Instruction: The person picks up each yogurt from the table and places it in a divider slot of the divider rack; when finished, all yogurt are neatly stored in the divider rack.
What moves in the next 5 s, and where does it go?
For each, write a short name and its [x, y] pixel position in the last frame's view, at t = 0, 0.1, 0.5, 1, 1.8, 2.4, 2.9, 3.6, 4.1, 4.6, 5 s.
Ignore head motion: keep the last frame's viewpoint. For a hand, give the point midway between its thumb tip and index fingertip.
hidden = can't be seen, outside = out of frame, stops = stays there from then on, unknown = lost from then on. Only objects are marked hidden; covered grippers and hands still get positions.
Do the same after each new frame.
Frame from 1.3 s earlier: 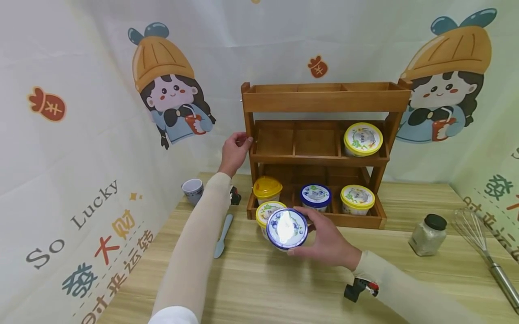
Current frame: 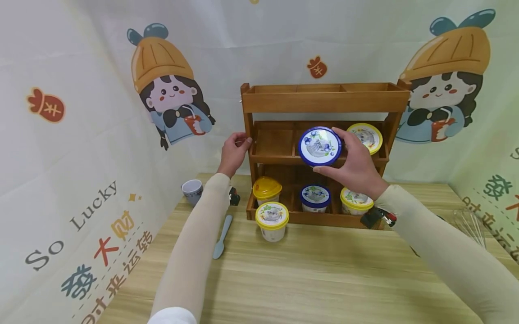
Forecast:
yogurt cup with blue lid: [319, 148] [321, 146] [319, 135] [313, 138] stops
right hand: [313, 150] [314, 146] [313, 137] [306, 141] [310, 144] [310, 160] [292, 188] [275, 211] stops

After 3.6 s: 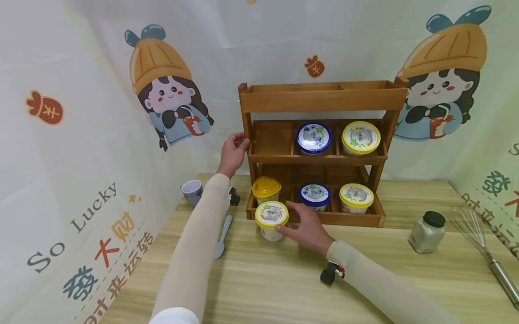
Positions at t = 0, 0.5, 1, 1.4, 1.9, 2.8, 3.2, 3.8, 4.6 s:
yogurt cup with yellow-rimmed lid: [272, 220] [271, 220] [271, 220] [273, 217] [279, 211] [277, 180] [271, 163] [267, 140] [265, 136]
right hand: [274, 211] [270, 212] [269, 213] [271, 211] [275, 206] [274, 178] [270, 161] [265, 142] [261, 139]

